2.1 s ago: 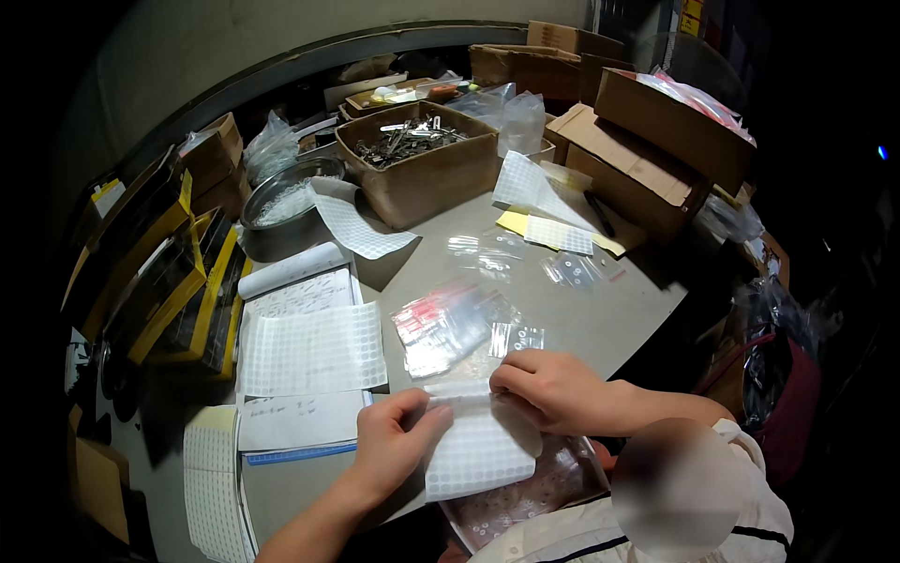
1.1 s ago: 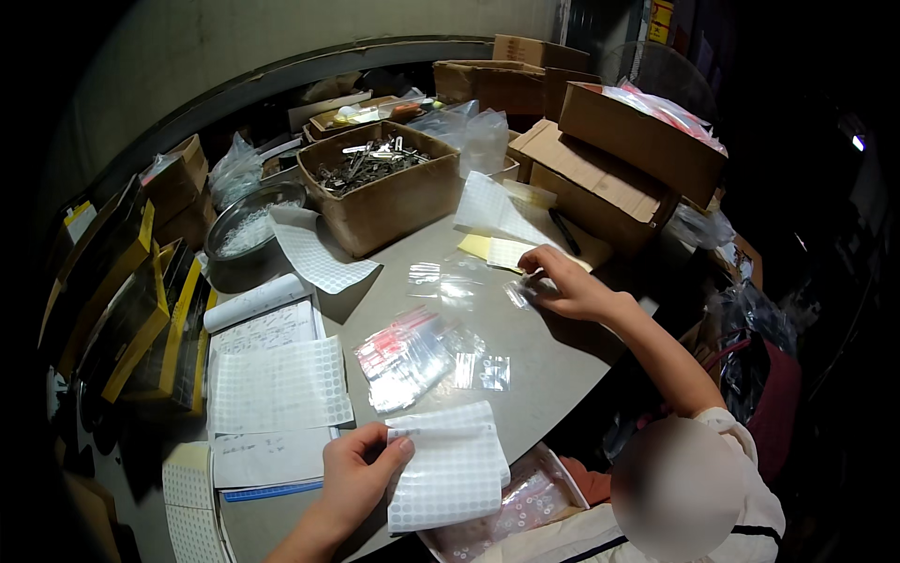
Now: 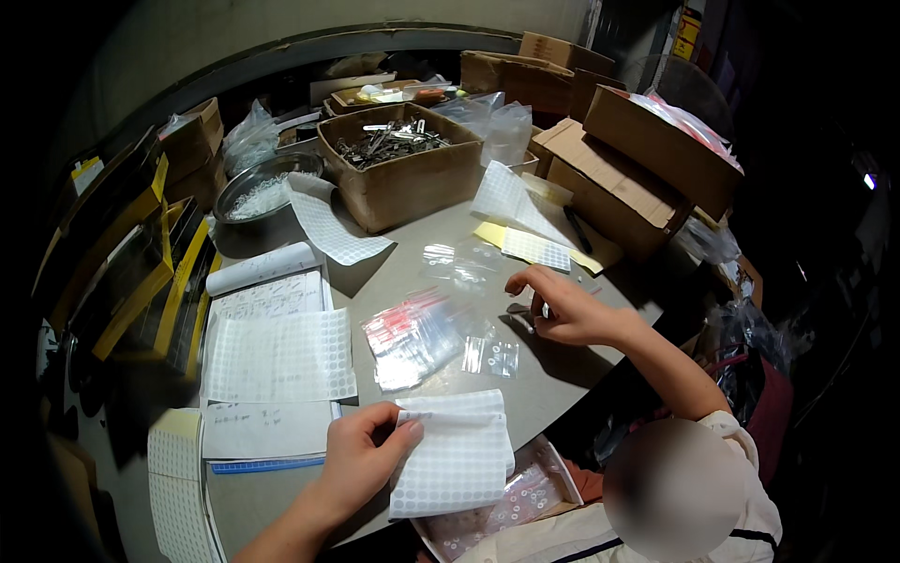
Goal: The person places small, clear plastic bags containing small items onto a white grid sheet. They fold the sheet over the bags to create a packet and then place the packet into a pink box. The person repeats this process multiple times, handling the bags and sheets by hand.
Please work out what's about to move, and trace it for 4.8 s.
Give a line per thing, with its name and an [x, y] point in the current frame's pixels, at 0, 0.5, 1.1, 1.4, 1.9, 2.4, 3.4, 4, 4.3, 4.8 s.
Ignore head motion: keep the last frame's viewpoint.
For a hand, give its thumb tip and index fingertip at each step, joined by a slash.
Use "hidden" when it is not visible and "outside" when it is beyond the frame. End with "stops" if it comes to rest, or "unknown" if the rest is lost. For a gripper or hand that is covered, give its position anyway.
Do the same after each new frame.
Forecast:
white gridded sticker sheet, folded: [451, 453] [454, 452] [455, 454] [452, 453] [453, 454] [454, 453] [455, 451] [472, 464] [473, 462] [467, 473]
small clear bag of washers: hidden hidden [556, 318] [556, 325] [553, 332] [564, 339] [540, 361] stops
small clear bag of washers: hidden hidden [549, 288] [549, 288] [549, 288] [549, 288] [556, 294] [551, 303] [550, 310] [559, 323]
left hand: [416, 428]/[410, 431] [421, 428]/[411, 431] [422, 429]/[410, 435] [418, 428]/[410, 433] [421, 429]/[416, 433] [418, 429]/[415, 427] [421, 424]/[412, 432] [438, 447]/[434, 442] [438, 443]/[434, 443] [434, 438]/[430, 442]
right hand: [541, 321]/[509, 290] [541, 311]/[511, 288] [567, 336]/[561, 286] [572, 349]/[564, 306] [561, 335]/[562, 310] [570, 338]/[567, 304] [570, 328]/[568, 296] [567, 320]/[574, 310] [553, 314]/[566, 305] [461, 435]/[451, 419]

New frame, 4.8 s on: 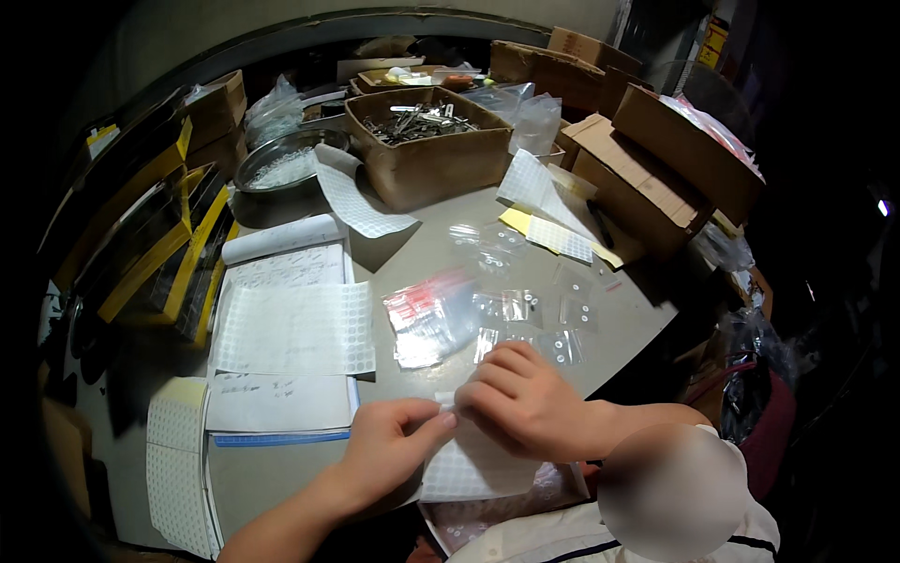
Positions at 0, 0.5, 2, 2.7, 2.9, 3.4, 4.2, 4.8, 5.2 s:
left hand: [449, 420]/[443, 424] [447, 415]/[446, 425] [447, 410]/[445, 421] [445, 413]/[443, 425] [444, 413]/[442, 425] [442, 415]/[441, 422] [446, 415]/[442, 422] [441, 412]/[437, 423] [435, 406]/[434, 419]
right hand: [478, 417]/[470, 400] [576, 277]/[577, 268] [588, 308]/[591, 308] [574, 319]/[569, 292] [578, 317]/[569, 290] [581, 324]/[572, 294] [564, 318]/[565, 295] [562, 317]/[570, 265] [571, 329]/[568, 285]

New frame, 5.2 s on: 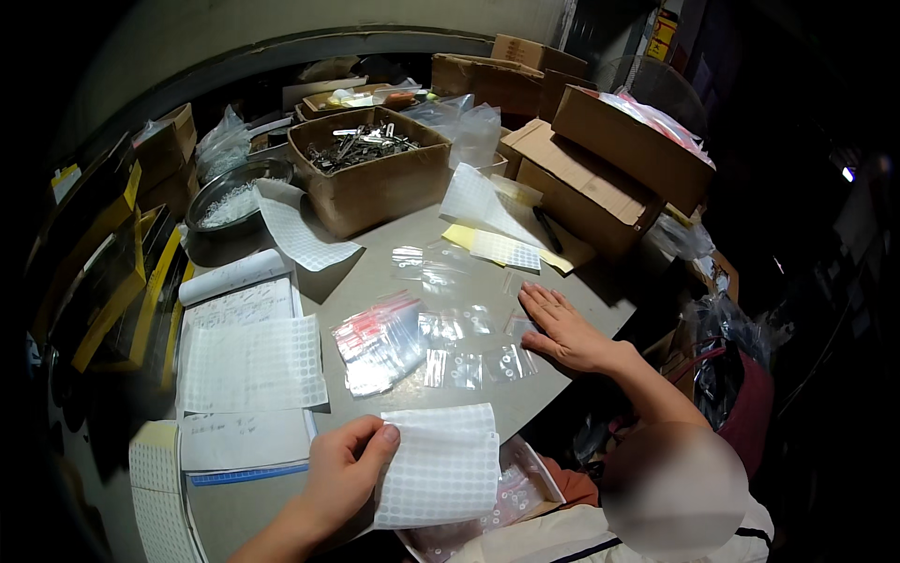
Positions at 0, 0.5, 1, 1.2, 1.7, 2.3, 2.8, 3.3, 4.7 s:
white gridded sticker sheet, folded: [439, 464] [373, 413] [354, 402] [367, 404] [435, 457] [422, 454] [422, 446] [431, 463] [436, 458]
small clear bag of washers: [465, 370] [471, 371] [476, 435] [483, 478] hidden hidden hidden hidden hidden
small clear bag of washers: [475, 321] [472, 328] [488, 408] hidden hidden hidden hidden hidden hidden
small clear bag of washers: hidden [447, 273] [447, 273] [447, 273] [447, 273] [447, 273] [441, 270] [487, 337] [455, 309]
small clear bag of washers: hidden hidden hidden hidden hidden hidden hidden [488, 288] [473, 271]
left hand: [393, 430]/[395, 443] [287, 375]/[312, 385] [277, 358]/[309, 367] [290, 365]/[319, 376] [386, 430]/[390, 426] [374, 424]/[376, 425] [377, 415]/[379, 421] [386, 435]/[388, 435] [394, 432]/[395, 430]
right hand: [529, 339]/[522, 294] [469, 361]/[475, 308] [493, 460]/[476, 431] [518, 511]/[490, 493] [531, 437]/[511, 415] [486, 425]/[482, 414] [463, 278]/[462, 269] [517, 358]/[514, 336] [476, 269]/[495, 260]

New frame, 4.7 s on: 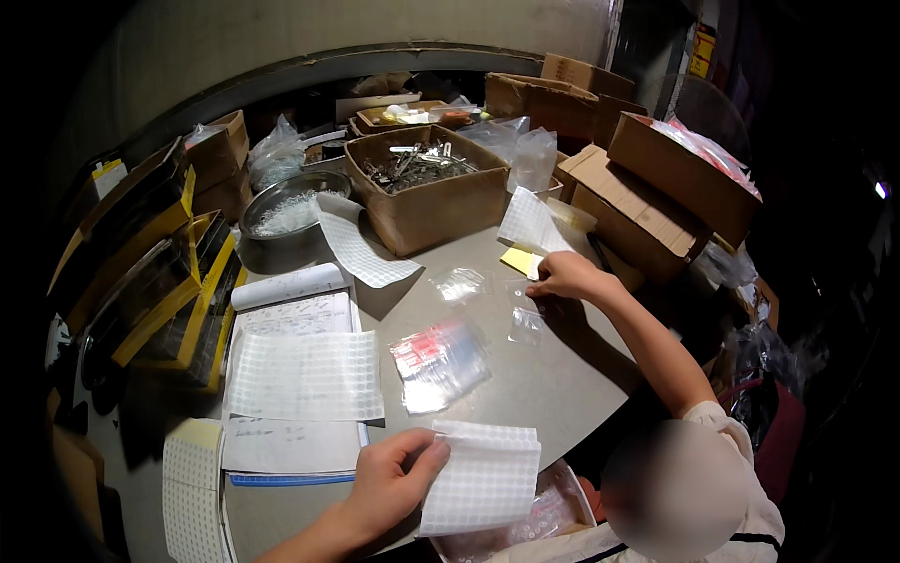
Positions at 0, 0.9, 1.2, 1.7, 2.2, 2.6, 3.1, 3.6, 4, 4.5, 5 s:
white gridded sticker sheet, folded: [481, 476] [480, 486] [482, 486] [479, 485] [482, 481] [479, 480] [493, 473] [503, 470] stops
small clear bag of washers: [525, 294] [542, 320] [538, 318] [533, 317] hidden hidden hidden hidden hidden [553, 315] [553, 315]
left hand: [444, 449]/[444, 447] [444, 450]/[451, 446] [441, 454]/[444, 453] [439, 453]/[442, 452] [443, 450]/[445, 445] [439, 451]/[441, 446] [441, 482]/[448, 478] [469, 512]/[460, 503] [451, 497]/[449, 498] [454, 490]/[459, 486] [460, 488]/[465, 482]
right hand: [527, 293]/[546, 284] [466, 450]/[465, 441] [526, 342]/[527, 330] [557, 320]/[569, 313] [489, 296]/[466, 264] [507, 294]/[485, 265] [508, 308]/[486, 282] [508, 303]/[489, 285] [507, 305]/[488, 284] [495, 342]/[472, 326] [470, 341]/[454, 314]

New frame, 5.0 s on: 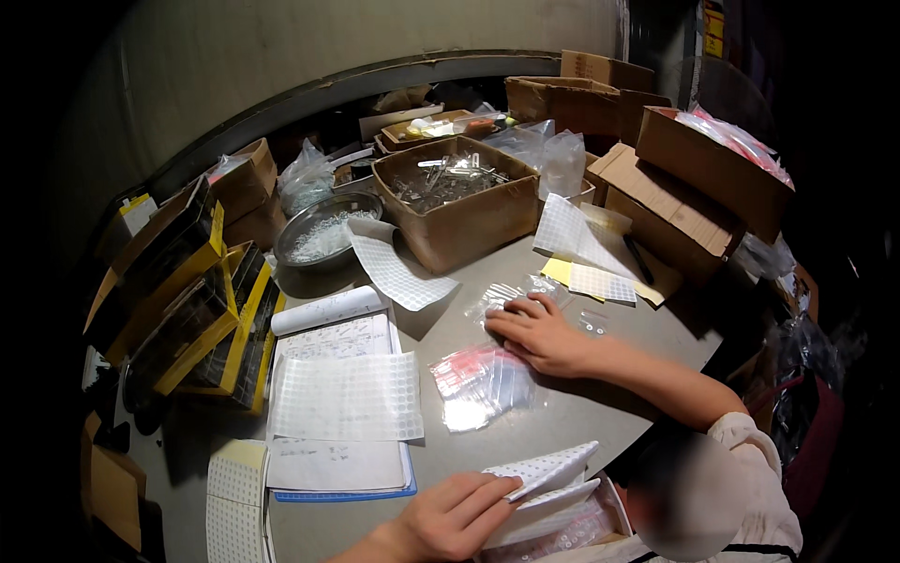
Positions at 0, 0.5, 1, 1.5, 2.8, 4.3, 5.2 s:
white gridded sticker sheet, folded: [541, 487] [544, 488] [539, 493] [541, 494] [542, 495] [504, 481] [496, 457]
small clear bag of washers: hidden hidden [573, 371] [569, 354] hidden [583, 369] hidden
small clear bag of washers: [592, 325] [592, 325] [592, 325] [574, 308] [548, 309] [580, 346] hidden
left hand: [496, 505]/[501, 499] [497, 503]/[502, 501] [487, 505]/[504, 498] [488, 503]/[507, 498] [486, 501]/[503, 494] [433, 476]/[447, 463] [414, 445]/[422, 429]
right hand: [509, 355]/[493, 329] [535, 332]/[518, 315] [614, 383]/[600, 361] [568, 312]/[570, 298] [561, 348]/[546, 302] [576, 397]/[570, 346] [570, 544]/[559, 522]

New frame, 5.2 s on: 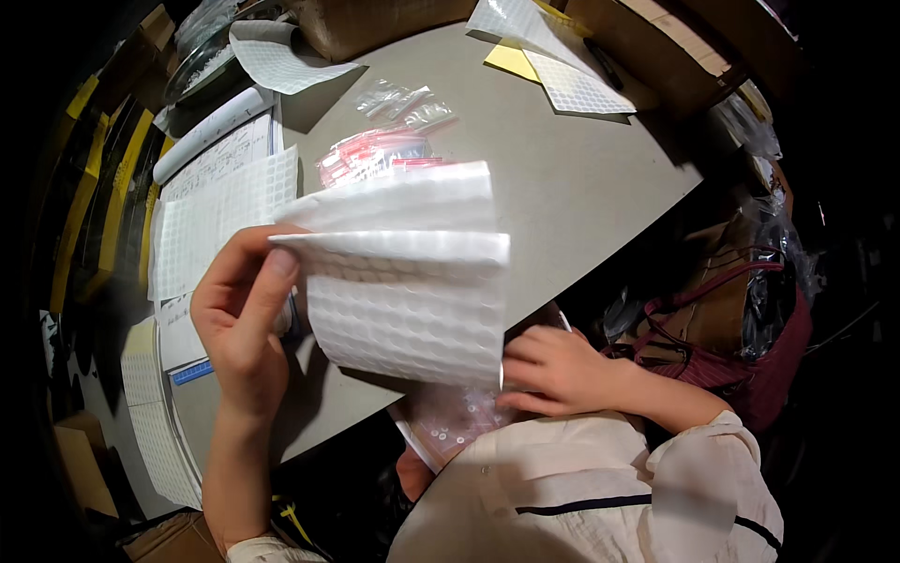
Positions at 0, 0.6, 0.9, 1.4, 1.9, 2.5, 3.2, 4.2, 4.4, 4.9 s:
white gridded sticker sheet, folded: [401, 274] [428, 306] [419, 296] [406, 299] [413, 323] [413, 314] [413, 341] [427, 334] [415, 330] [405, 325]
left hand: [278, 266]/[294, 242] [335, 284]/[349, 265] [368, 289]/[367, 277] [369, 299]/[362, 257] [368, 307]/[374, 282] [371, 319]/[384, 293] [378, 332]/[403, 307] [378, 325]/[395, 294] [368, 319]/[385, 289] [372, 305]/[376, 284]
right hand: [515, 403]/[500, 372] [506, 326]/[513, 239] [486, 277]/[493, 250] [458, 266]/[451, 235] [463, 277]/[454, 262] [456, 264]/[461, 239] [443, 285]/[421, 274] [449, 286]/[446, 262] [452, 272]/[457, 254] [466, 225]/[463, 206]

